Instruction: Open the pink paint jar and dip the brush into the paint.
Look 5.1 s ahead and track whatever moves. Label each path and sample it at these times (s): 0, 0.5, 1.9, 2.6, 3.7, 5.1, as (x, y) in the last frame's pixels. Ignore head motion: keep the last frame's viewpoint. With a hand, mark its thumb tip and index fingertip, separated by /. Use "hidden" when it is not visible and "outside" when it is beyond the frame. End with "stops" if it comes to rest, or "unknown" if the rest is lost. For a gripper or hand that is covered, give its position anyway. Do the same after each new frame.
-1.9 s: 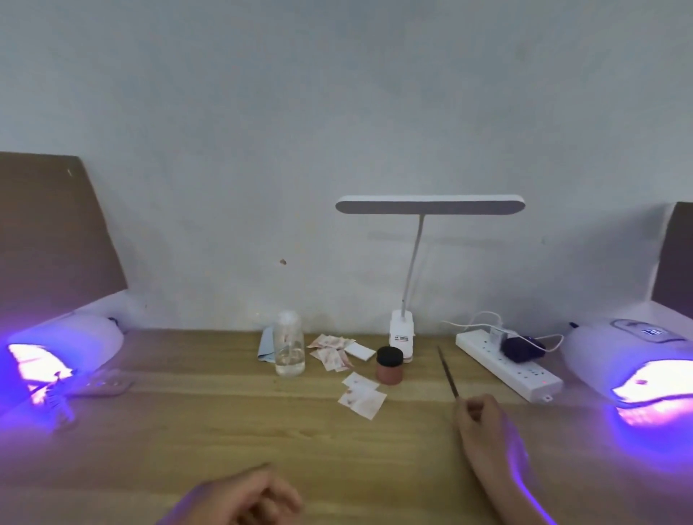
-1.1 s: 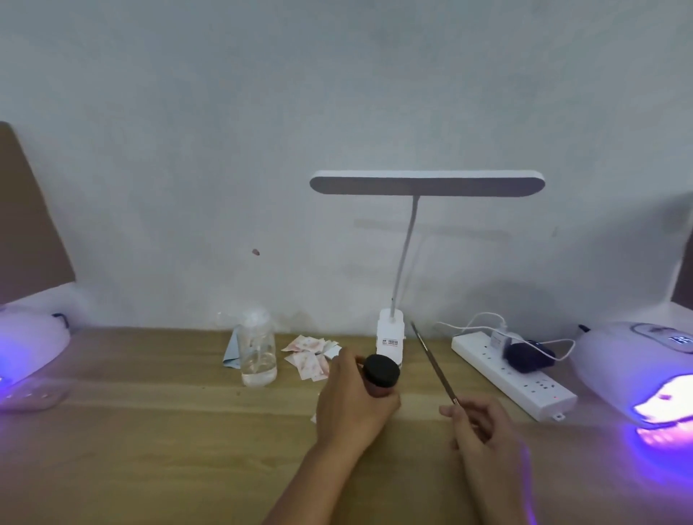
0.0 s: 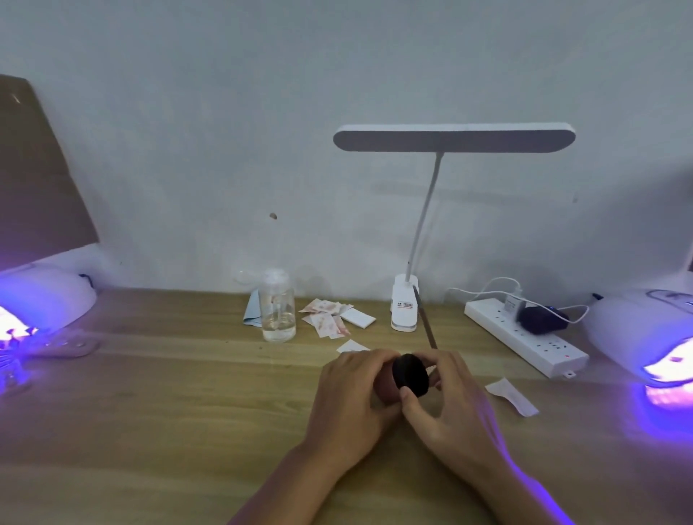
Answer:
pink paint jar: (389, 381) (389, 379) (402, 381) (408, 379) (384, 367) (389, 368)
black jar lid: (410, 375) (412, 374) (425, 373) (435, 371) (424, 384) (424, 384)
thin nail brush: (428, 328) (427, 328) (435, 323) (444, 321) (460, 351) (422, 366)
left hand: (412, 400)/(405, 358) (410, 394)/(405, 353) (416, 396)/(411, 355) (419, 395)/(413, 358) (398, 381)/(375, 351) (403, 380)/(383, 354)
right hand: (401, 396)/(409, 364) (400, 391)/(413, 365) (415, 386)/(420, 356) (424, 383)/(427, 356) (468, 352)/(447, 349) (420, 369)/(413, 365)

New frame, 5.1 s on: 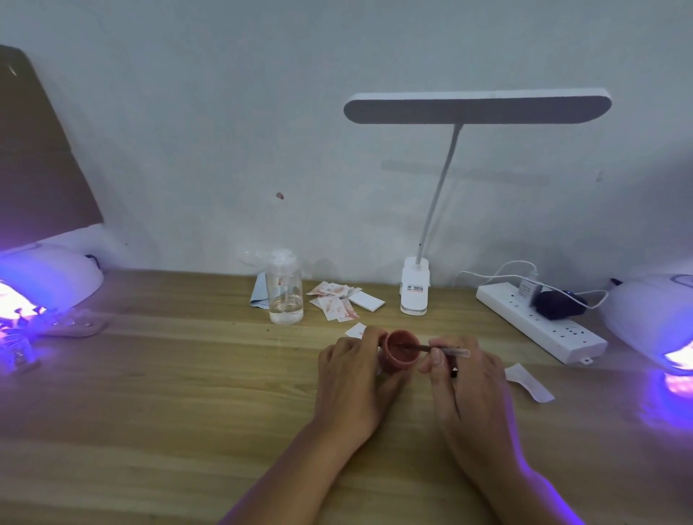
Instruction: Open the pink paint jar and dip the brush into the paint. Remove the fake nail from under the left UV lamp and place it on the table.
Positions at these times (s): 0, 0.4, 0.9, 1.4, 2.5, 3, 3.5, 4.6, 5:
thin nail brush: (435, 350) (436, 350) (437, 349) (439, 348) (461, 342) (454, 356) (430, 361) (438, 356) (436, 359)
wooden nail stand holder: (19, 351) (19, 351) (19, 351) (19, 351) (19, 351) (19, 351) (3, 343) (120, 373) (120, 373)
wooden nail stand holder: (74, 326) (74, 326) (74, 326) (74, 326) (74, 326) (74, 326) (74, 326) (74, 326) (84, 342)
left hand: (414, 364)/(394, 337) (415, 363)/(393, 335) (414, 365)/(395, 334) (410, 365)/(395, 333) (399, 355)/(381, 337) (234, 345)/(209, 326) (56, 349)/outside (49, 401)/(49, 394) (89, 361)/(66, 367)
right hand: (434, 353)/(427, 349) (435, 355)/(429, 351) (435, 356)/(426, 355) (440, 354)/(432, 353) (446, 341)/(432, 338) (433, 357)/(450, 352) (410, 364)/(427, 360) (423, 375)/(435, 362) (418, 372)/(430, 359)

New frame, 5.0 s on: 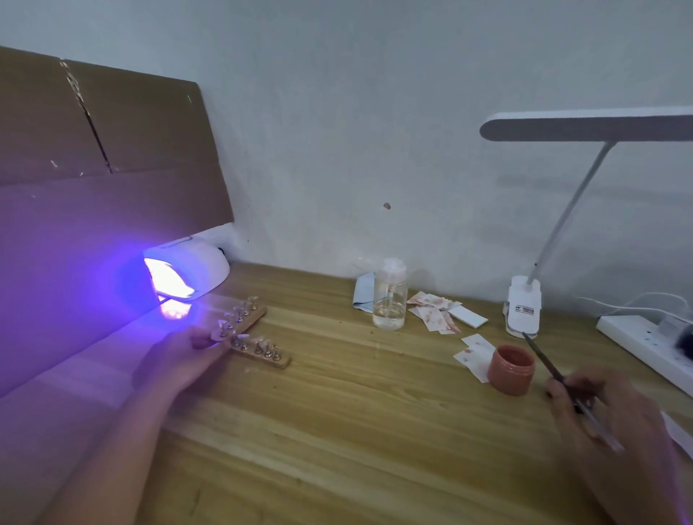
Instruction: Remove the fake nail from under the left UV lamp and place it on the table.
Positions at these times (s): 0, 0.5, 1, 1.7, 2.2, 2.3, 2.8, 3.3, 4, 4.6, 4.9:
wooden nail stand holder: (258, 352) (258, 352) (258, 352) (265, 357) (264, 355) (265, 354) (268, 355) (256, 350) (371, 373) (494, 428) (494, 430)
left hand: (233, 338)/(218, 340) (208, 331)/(195, 321) (221, 364)/(220, 341) (265, 386)/(262, 375) (275, 345)/(279, 340) (275, 345)/(281, 340) (280, 346)/(276, 347) (286, 351)/(276, 344) (409, 402)/(407, 390) (477, 446)/(484, 432) (475, 442)/(483, 428)
right hand: (545, 400)/(565, 389) (546, 389)/(566, 384) (552, 383)/(565, 376) (566, 391)/(553, 380) (562, 391)/(551, 383) (561, 390)/(550, 383) (562, 387)/(550, 381) (570, 393)/(552, 384) (562, 388)/(552, 379) (534, 400)/(548, 357) (533, 401)/(547, 357)

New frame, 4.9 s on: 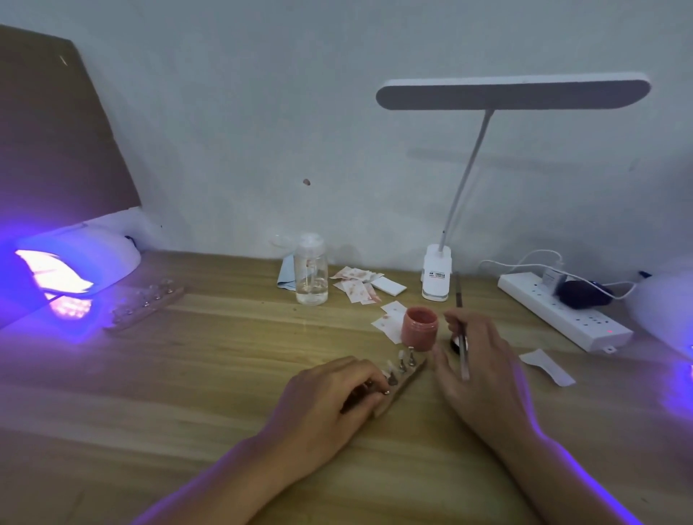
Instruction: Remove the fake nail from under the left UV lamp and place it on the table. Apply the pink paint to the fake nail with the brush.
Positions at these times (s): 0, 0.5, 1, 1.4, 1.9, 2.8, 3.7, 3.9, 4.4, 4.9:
thin nail brush: (461, 328) (425, 340) (408, 338) (399, 339) (406, 343) (382, 349) (382, 347) (380, 347) (382, 346) (420, 336)
wooden nail stand holder: (397, 383) (384, 374) (372, 379) (366, 382) (369, 380) (366, 379) (367, 379) (367, 379) (366, 378) (377, 377)
left hand: (379, 396)/(386, 383) (354, 375)/(371, 373) (375, 360)/(364, 345) (359, 356)/(376, 343) (332, 355)/(340, 341) (359, 381)/(356, 380) (364, 382)/(359, 381) (364, 383)/(360, 375) (364, 383)/(356, 377) (363, 386)/(352, 378)
right hand: (433, 353)/(442, 311) (406, 378)/(412, 335) (395, 369)/(373, 342) (368, 367)/(369, 344) (375, 359)/(380, 345) (365, 375)/(362, 361) (363, 376)/(361, 363) (364, 374)/(361, 369) (363, 374)/(362, 368) (408, 334)/(402, 300)

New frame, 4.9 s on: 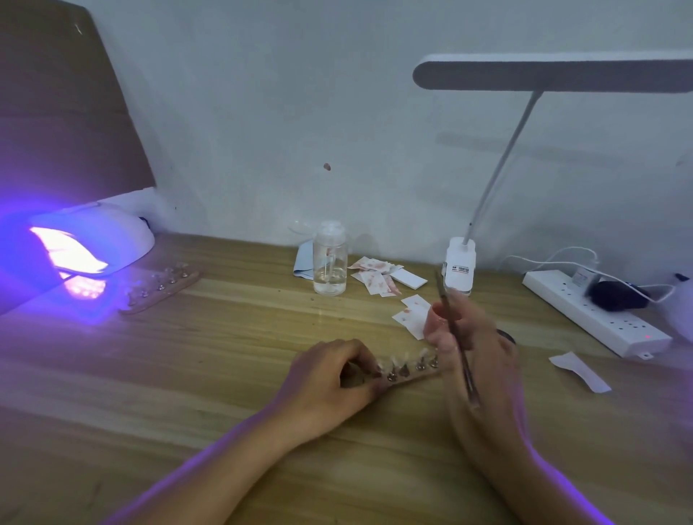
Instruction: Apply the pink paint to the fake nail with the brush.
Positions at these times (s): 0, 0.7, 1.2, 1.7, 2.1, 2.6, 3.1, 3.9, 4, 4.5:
thin nail brush: (456, 336) (510, 341) (505, 344) (499, 316) (489, 312) (546, 373) (539, 384) (541, 389) (535, 388) (564, 387)
wooden nail stand holder: (404, 375) (377, 351) (373, 347) stops
fake nail on metal stand: (380, 369) (347, 341) (350, 335) (428, 385) (428, 383) (440, 386) (441, 387) (439, 383) stops
left hand: (388, 383)/(376, 374) (352, 352)/(350, 346) (355, 342)/(352, 338) (436, 394)/(437, 385) (433, 390)/(435, 375) (444, 394)/(448, 386) (445, 395)/(450, 387) (444, 395)/(447, 384) (443, 395)/(446, 386) (441, 391)/(442, 388)
right hand: (443, 333)/(436, 295) (485, 327)/(491, 325) (481, 334)/(487, 327) (470, 316)/(469, 317) (466, 313)/(464, 314) (495, 339)/(494, 356) (474, 362)/(489, 380) (476, 366)/(489, 383) (472, 368)/(486, 384) (500, 334)/(496, 360)

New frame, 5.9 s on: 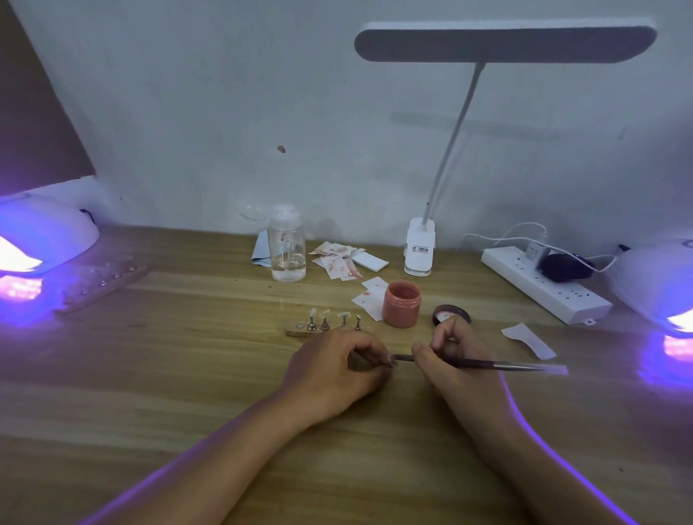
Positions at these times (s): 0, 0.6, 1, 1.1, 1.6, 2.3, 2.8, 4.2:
thin nail brush: (479, 364) (503, 353) (475, 293) (460, 285) (446, 274) (476, 366) (476, 371) (457, 285)
left hand: (396, 371)/(394, 369) (396, 370)/(392, 368) (394, 366)/(396, 356) (395, 364)/(396, 352) (390, 365)/(391, 352) (388, 366)/(384, 362) (388, 367)/(385, 363) (390, 363)/(389, 358)
right hand: (414, 345)/(435, 352) (435, 323)/(453, 340) (449, 289)/(454, 287) (435, 282)/(440, 282) (432, 268)/(427, 281) (423, 344)/(436, 359) (418, 348)/(436, 361) (448, 272)/(443, 278)

